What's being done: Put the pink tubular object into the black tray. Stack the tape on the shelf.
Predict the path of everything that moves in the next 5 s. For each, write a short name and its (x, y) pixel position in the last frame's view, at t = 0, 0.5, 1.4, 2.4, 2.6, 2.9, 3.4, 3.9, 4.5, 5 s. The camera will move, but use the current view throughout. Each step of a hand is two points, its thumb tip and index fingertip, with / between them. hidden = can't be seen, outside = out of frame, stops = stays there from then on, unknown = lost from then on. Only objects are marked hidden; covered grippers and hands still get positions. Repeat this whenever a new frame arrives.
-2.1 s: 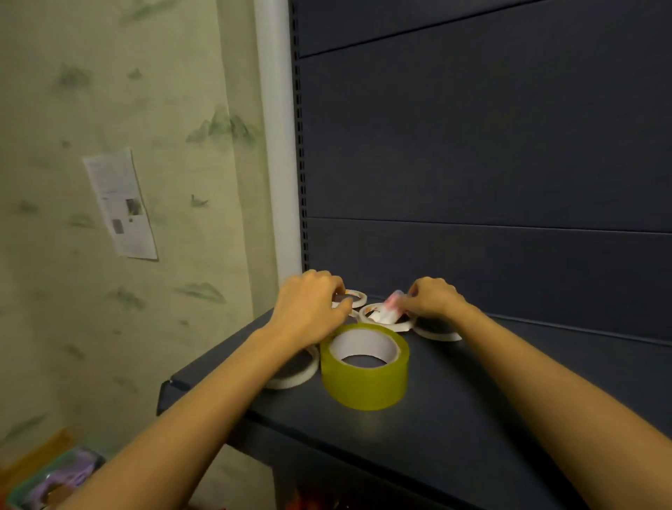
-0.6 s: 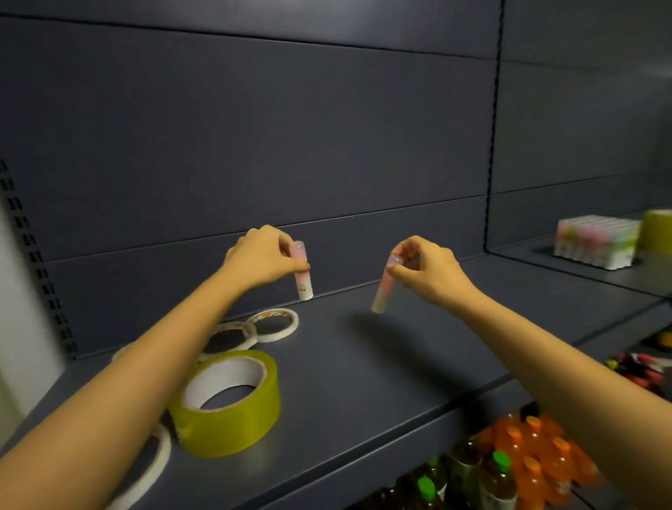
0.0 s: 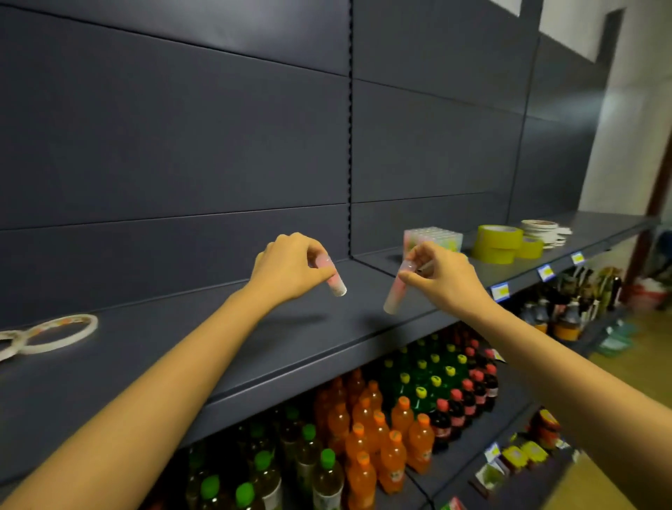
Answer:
pink glue stick: (331, 274) (452, 266) (462, 252) (463, 253) (463, 253) (463, 253) hidden hidden hidden hidden
pink glue stick: (399, 287) (507, 277) (481, 250) (466, 253) (466, 253) (466, 253) hidden hidden hidden hidden
thin white tape roll: (8, 344) (8, 344) (8, 344) (8, 344) (8, 344) (8, 344) (8, 344) (8, 344) (8, 344) outside
left hand: (332, 269)/(330, 279) (453, 258)/(452, 255) (467, 238)/(465, 235) (433, 234)/(421, 231) (417, 251)/(400, 248) (372, 296)/(349, 294) (141, 439)/(104, 458) outside outside outside
right hand: (399, 271)/(407, 263) (510, 265)/(518, 259) (485, 243)/(487, 235) (464, 222)/(454, 223) (444, 235)/(432, 233) (395, 270)/(382, 269) (230, 338)/(215, 338) (88, 352)/(80, 348) outside/(39, 328) (3, 300)/(46, 313)

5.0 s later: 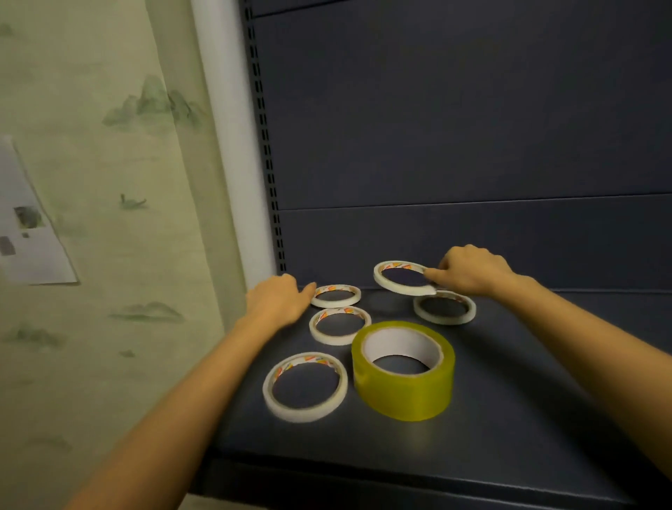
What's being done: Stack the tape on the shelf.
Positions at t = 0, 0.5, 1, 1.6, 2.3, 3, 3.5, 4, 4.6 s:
thin white tape roll: (335, 295) (341, 283) (510, 278) outside outside hidden hidden outside outside
thin white tape roll: (405, 278) (446, 296) outside hidden hidden hidden hidden hidden hidden
left hand: (312, 280)/(291, 301) (327, 274)/(305, 284) (484, 262)/(456, 275) outside unknown
right hand: (421, 267)/(443, 286) (469, 285)/(492, 308) outside unknown

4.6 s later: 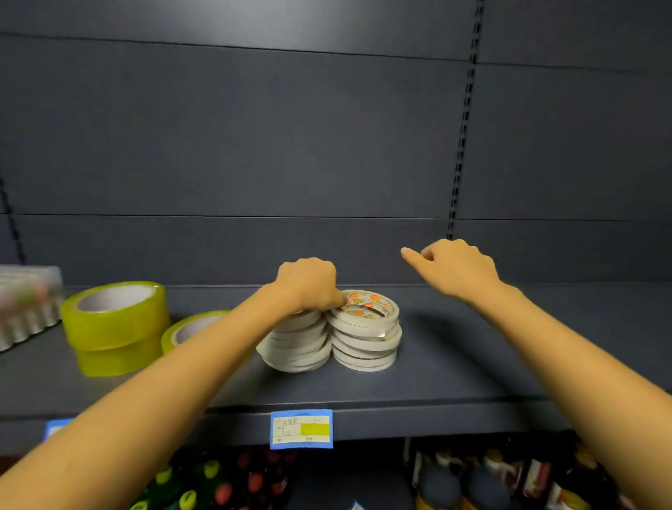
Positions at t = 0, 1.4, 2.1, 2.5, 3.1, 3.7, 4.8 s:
left hand: (343, 293)/(321, 295) outside outside outside outside outside outside
right hand: (404, 245)/(430, 278) outside outside outside outside outside outside

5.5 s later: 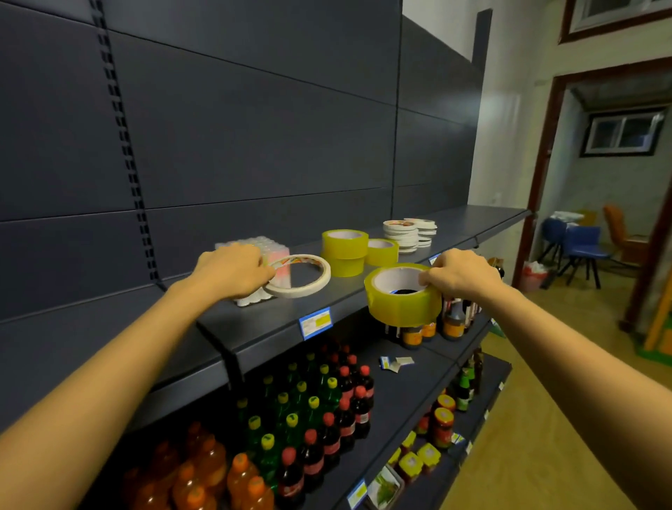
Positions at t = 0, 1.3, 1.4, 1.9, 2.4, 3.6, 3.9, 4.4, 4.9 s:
wide yellow tape roll: (402, 294) (379, 237) stops
thin white tape roll: (297, 276) (381, 206) (391, 207) (399, 221) stops
left hand: (270, 261)/(251, 278) (368, 201)/(359, 211) (378, 203)/(369, 212) (386, 206)/(376, 214) (312, 220)/(298, 229) unknown
right hand: (420, 276)/(436, 288) (399, 194)/(397, 198) (410, 192)/(407, 195) (414, 195)/(409, 195) (343, 213)/(333, 212) outside outside outside outside

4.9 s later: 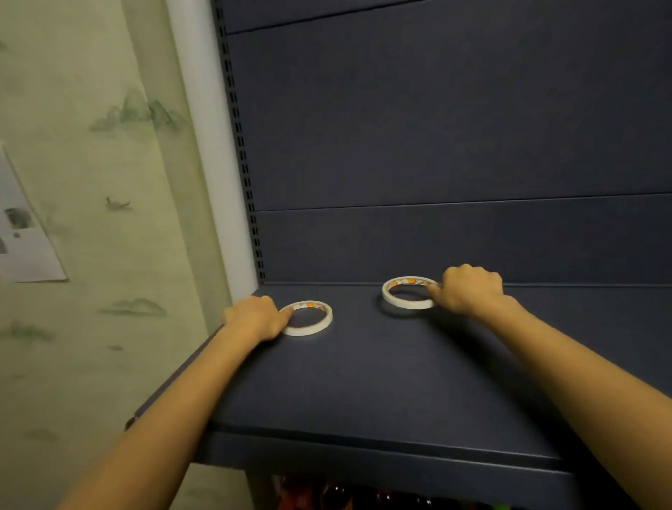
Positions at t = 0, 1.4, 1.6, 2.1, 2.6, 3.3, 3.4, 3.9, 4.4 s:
thin white tape roll: (306, 318) outside outside outside outside outside outside outside outside
thin white tape roll: (411, 292) outside hidden hidden hidden outside outside outside outside
left hand: (290, 305)/(265, 314) outside outside outside outside outside outside unknown

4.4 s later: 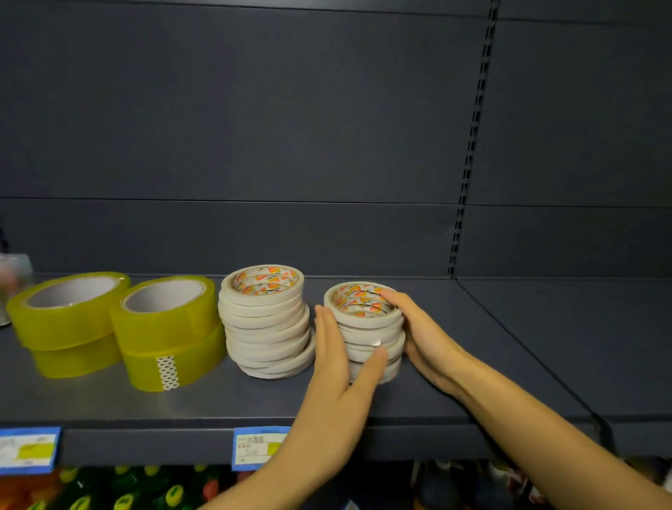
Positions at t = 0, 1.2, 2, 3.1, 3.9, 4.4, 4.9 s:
thin white tape roll: (262, 284) (262, 284) (262, 284) (262, 284) (289, 278) (305, 279) (309, 281)
thin white tape roll: (363, 303) (391, 296) (394, 297) (438, 298) stops
stack of white tape rolls: (368, 336) (392, 332) (396, 332) (436, 330) stops
stack of white tape rolls: (267, 324) (267, 324) (267, 324) (267, 324) (294, 320) (307, 320) (310, 320)
left hand: (380, 341)/(325, 288) (353, 268)/(388, 290) (348, 266)/(384, 288) (392, 274)/(394, 272) (251, 272)/(254, 254) (262, 262)/(308, 276) (261, 261)/(308, 277)
right hand: (376, 291)/(353, 298) (433, 273)/(390, 294) (440, 267)/(386, 286) (485, 275)/(461, 267) (327, 264)/(291, 286) (342, 263)/(300, 284) (366, 269)/(323, 279)

